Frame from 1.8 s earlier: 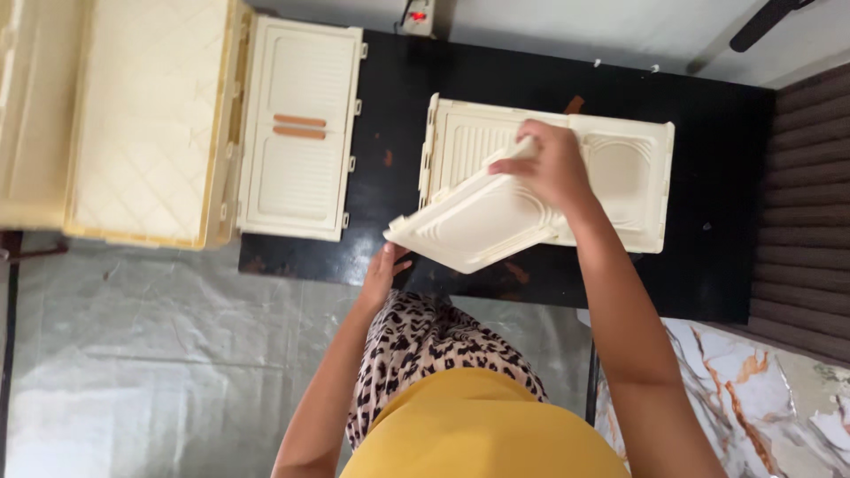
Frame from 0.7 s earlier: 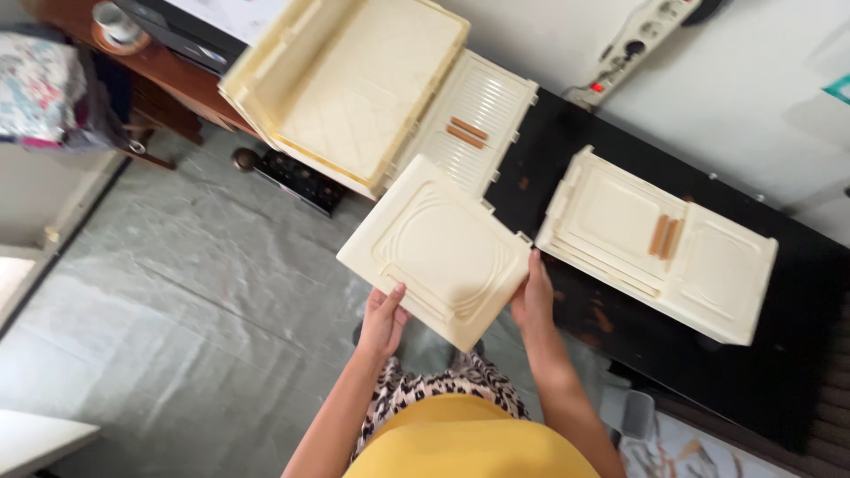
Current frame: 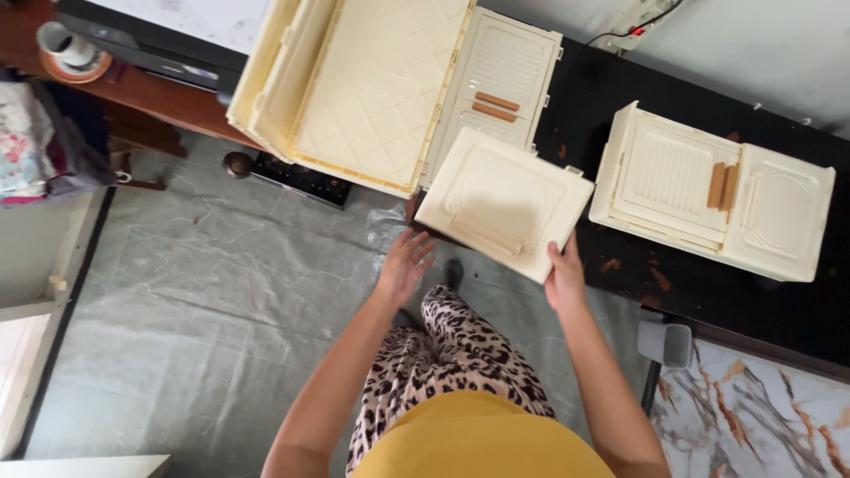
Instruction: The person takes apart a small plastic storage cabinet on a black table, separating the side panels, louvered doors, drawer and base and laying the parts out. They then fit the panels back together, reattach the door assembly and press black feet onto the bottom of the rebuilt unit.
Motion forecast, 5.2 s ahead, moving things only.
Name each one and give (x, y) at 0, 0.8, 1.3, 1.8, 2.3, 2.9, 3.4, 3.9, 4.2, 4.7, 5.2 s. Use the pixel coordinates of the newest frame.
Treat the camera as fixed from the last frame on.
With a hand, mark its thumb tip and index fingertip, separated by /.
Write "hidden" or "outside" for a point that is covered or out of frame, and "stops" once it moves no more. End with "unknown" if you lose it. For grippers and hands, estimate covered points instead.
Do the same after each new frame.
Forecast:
cream plastic side panel: (505, 203) (511, 159) (393, 140) (370, 144) (368, 135) (361, 123) (361, 123) (361, 123) (361, 123) (361, 123) hidden
left hand: (415, 233)/(413, 220) (447, 210)/(430, 203) (333, 178)/(305, 176) (310, 162)/(290, 152) (308, 168)/(275, 158) (408, 162)/(408, 136) (523, 168)/(528, 151) (616, 235)/(622, 222) (659, 234)/(667, 221) (694, 222)/(701, 209) (747, 221)/(755, 199)
right hand: (549, 238)/(564, 213) (556, 181)/(560, 164) (451, 155)/(463, 139) (404, 158)/(422, 132) (415, 157)/(441, 138) (545, 233)/(553, 225) (682, 322)/(685, 312) (741, 342)/(744, 330) (766, 329)/(764, 320) (804, 289)/(795, 281) (800, 223)/(787, 214)

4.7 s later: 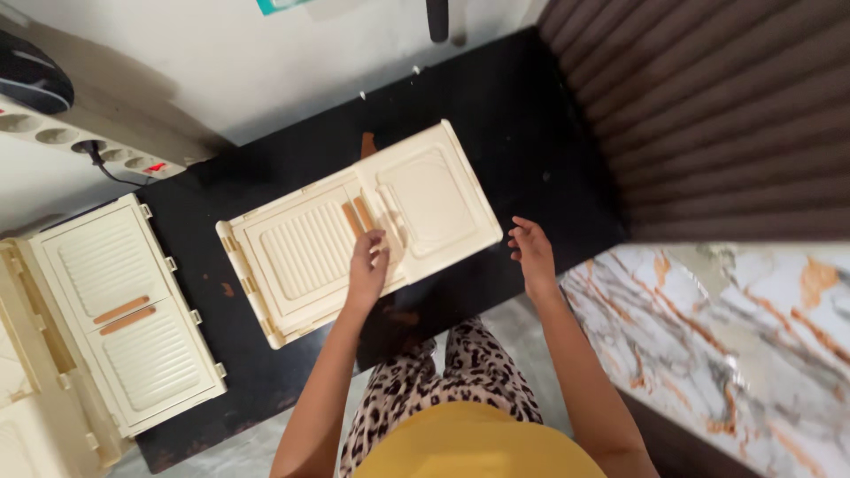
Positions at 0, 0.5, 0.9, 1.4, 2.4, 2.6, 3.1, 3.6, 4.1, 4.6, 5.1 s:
cream plastic side panel: (428, 202) (428, 202) (425, 208) (423, 212) (425, 213) (425, 212) (422, 217) (422, 216) (417, 218) (417, 213) (424, 216)
left hand: (387, 247)/(383, 230) (437, 197)/(427, 174) (441, 159)/(415, 138) (458, 171)/(428, 149) (464, 182)/(432, 152) (468, 192)/(432, 137) (470, 199)/(429, 147) (471, 197)/(429, 145) (467, 197)/(426, 148) (473, 192)/(433, 140) (475, 200)/(431, 142)
right hand: (517, 226)/(512, 216) (477, 165)/(468, 157) (447, 177)/(442, 144) (448, 186)/(445, 155) (450, 186)/(441, 175) (462, 187)/(448, 171) (463, 194)/(451, 176) (470, 199)/(458, 183) (472, 226)/(461, 198) (472, 219)/(461, 192) (464, 234)/(461, 229)

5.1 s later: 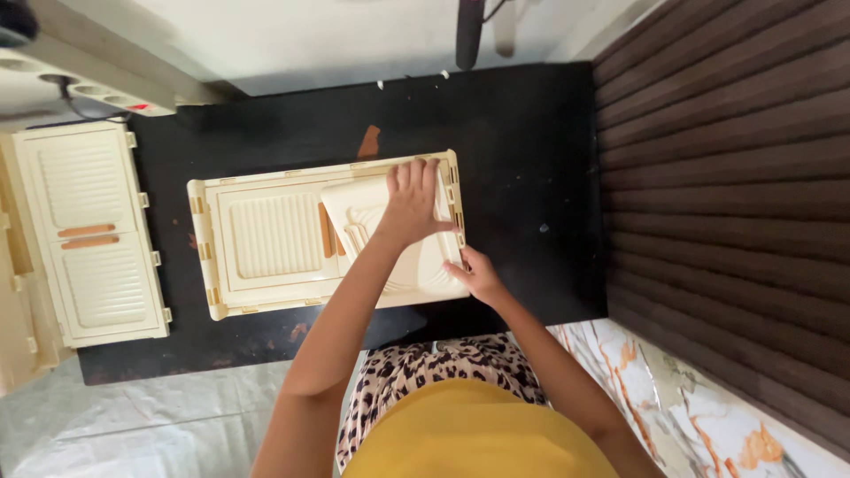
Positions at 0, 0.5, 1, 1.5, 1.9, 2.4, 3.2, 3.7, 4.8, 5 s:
cream plastic side panel: (396, 236) (418, 241) (397, 232) (318, 286) (199, 425) (119, 447) outside outside outside outside
left hand: (459, 231)/(432, 158) (388, 218)/(346, 186) (369, 287)/(354, 266) (294, 347)/(283, 326) (198, 444)/(196, 421) outside outside outside outside (8, 346)/outside
right hand: (438, 261)/(438, 253) (459, 248)/(452, 240) (458, 228)/(447, 219) (395, 246)/(382, 208) (253, 368)/(217, 336) (179, 358)/(162, 336) (87, 303)/(102, 286) (35, 321)/(46, 292) (52, 317)/(86, 287) (103, 318)/(132, 292)

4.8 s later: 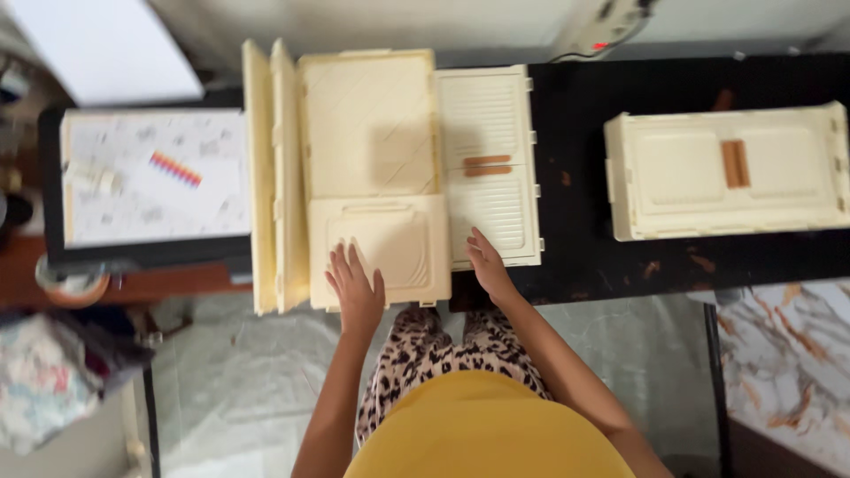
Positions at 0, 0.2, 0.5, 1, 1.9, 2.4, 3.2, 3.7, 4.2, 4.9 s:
louvered double-door panel with brown handles: (734, 163) (734, 163) (734, 163) (734, 163) (734, 163) (734, 163) (756, 160) (760, 162) stops
cream plastic cabinet base: (726, 175) (726, 175) (726, 175) (726, 175) (726, 175) (726, 175) (725, 176) (734, 174) (747, 160) (744, 159)
left hand: (377, 271)/(350, 243) (419, 260)/(403, 229) (474, 255)/(466, 224) (589, 261)/(580, 233) (592, 197)/(571, 172) (642, 146)/(643, 115) (696, 121)/(664, 135) (684, 122)/(659, 137) (662, 129)/(649, 147) (655, 177)/(637, 178)
right hand: (462, 236)/(469, 216) (516, 238)/(517, 222) (593, 251)/(593, 235) (726, 287)/(721, 270) (749, 248)/(738, 240) (713, 234)/(699, 234) (699, 231)/(691, 226) (719, 231)/(715, 221) (752, 197)/(750, 179) (769, 145)/(761, 116)

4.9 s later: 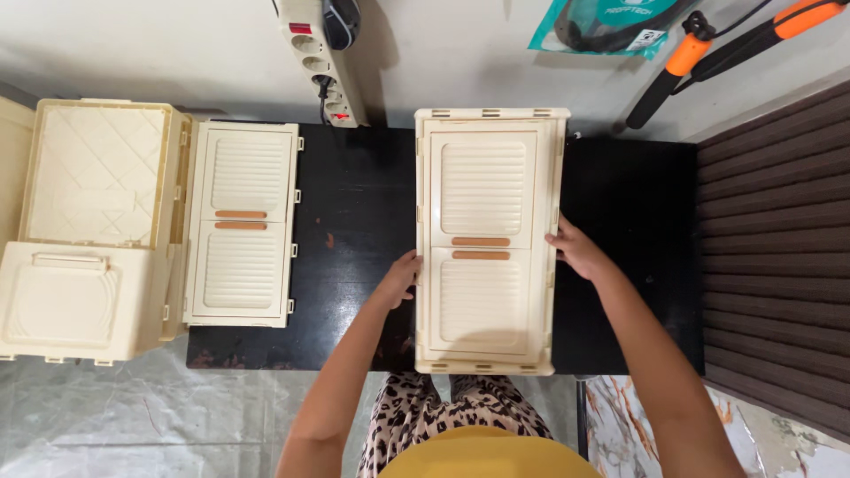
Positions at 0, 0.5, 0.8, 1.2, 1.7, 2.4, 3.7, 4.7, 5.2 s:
louvered double-door panel with brown handles: (481, 248) (484, 253) (481, 256) (469, 254) (464, 252) (463, 248) (462, 256) (456, 254) (460, 262)
cream plastic cabinet base: (489, 243) (488, 245) (485, 248) (476, 250) (466, 248) stops
left hand: (427, 249)/(427, 246) (431, 255)/(457, 275) (425, 270)/(455, 292) (416, 291)/(470, 302) (430, 299)/(477, 302) (404, 306)/(430, 315) (356, 236)/(360, 232) (360, 291)/(354, 239) (362, 279)/(357, 234)
right hand: (536, 230)/(542, 197) (518, 203)/(510, 171) (501, 196)/(491, 172) (463, 182)/(455, 171) (444, 183)/(431, 179) (439, 182)/(428, 174) (423, 210)/(436, 200) (343, 263)/(349, 248) (349, 282)/(352, 276)

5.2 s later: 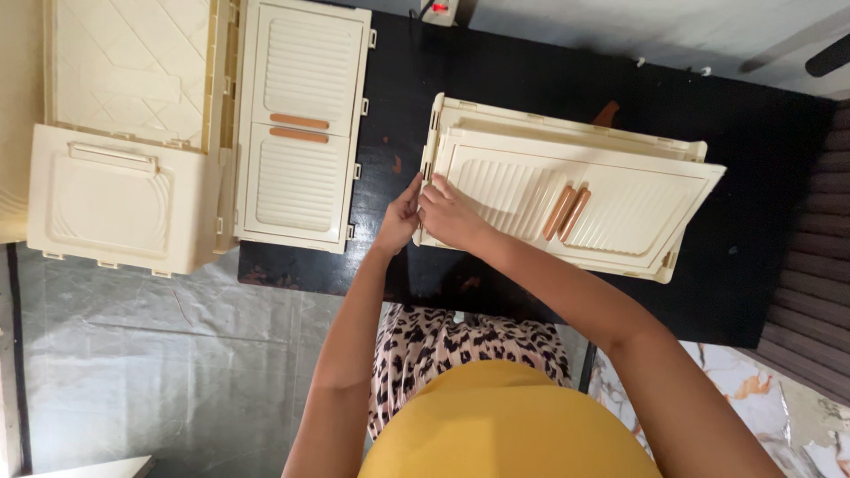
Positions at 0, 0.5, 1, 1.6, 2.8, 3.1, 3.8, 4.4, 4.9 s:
louvered double-door panel with brown handles: (566, 212) (565, 208) (562, 206) (561, 204) (538, 202) (535, 201) (544, 195) (581, 194) (602, 202)
left hand: (428, 210)/(428, 158) (425, 205)/(423, 166) (427, 199)/(421, 171) (429, 223)/(424, 208) (413, 214)/(405, 214) (417, 216)/(403, 216) (409, 216)/(407, 220) (447, 225)/(438, 226) (477, 250)/(473, 233)
right hand: (418, 213)/(422, 207) (423, 242)/(418, 194) (422, 254)/(420, 202) (420, 235)/(423, 204) (561, 291)/(587, 259) (565, 292)/(586, 258) (567, 289)/(584, 255) (576, 282)/(592, 253) (640, 237)/(628, 235)

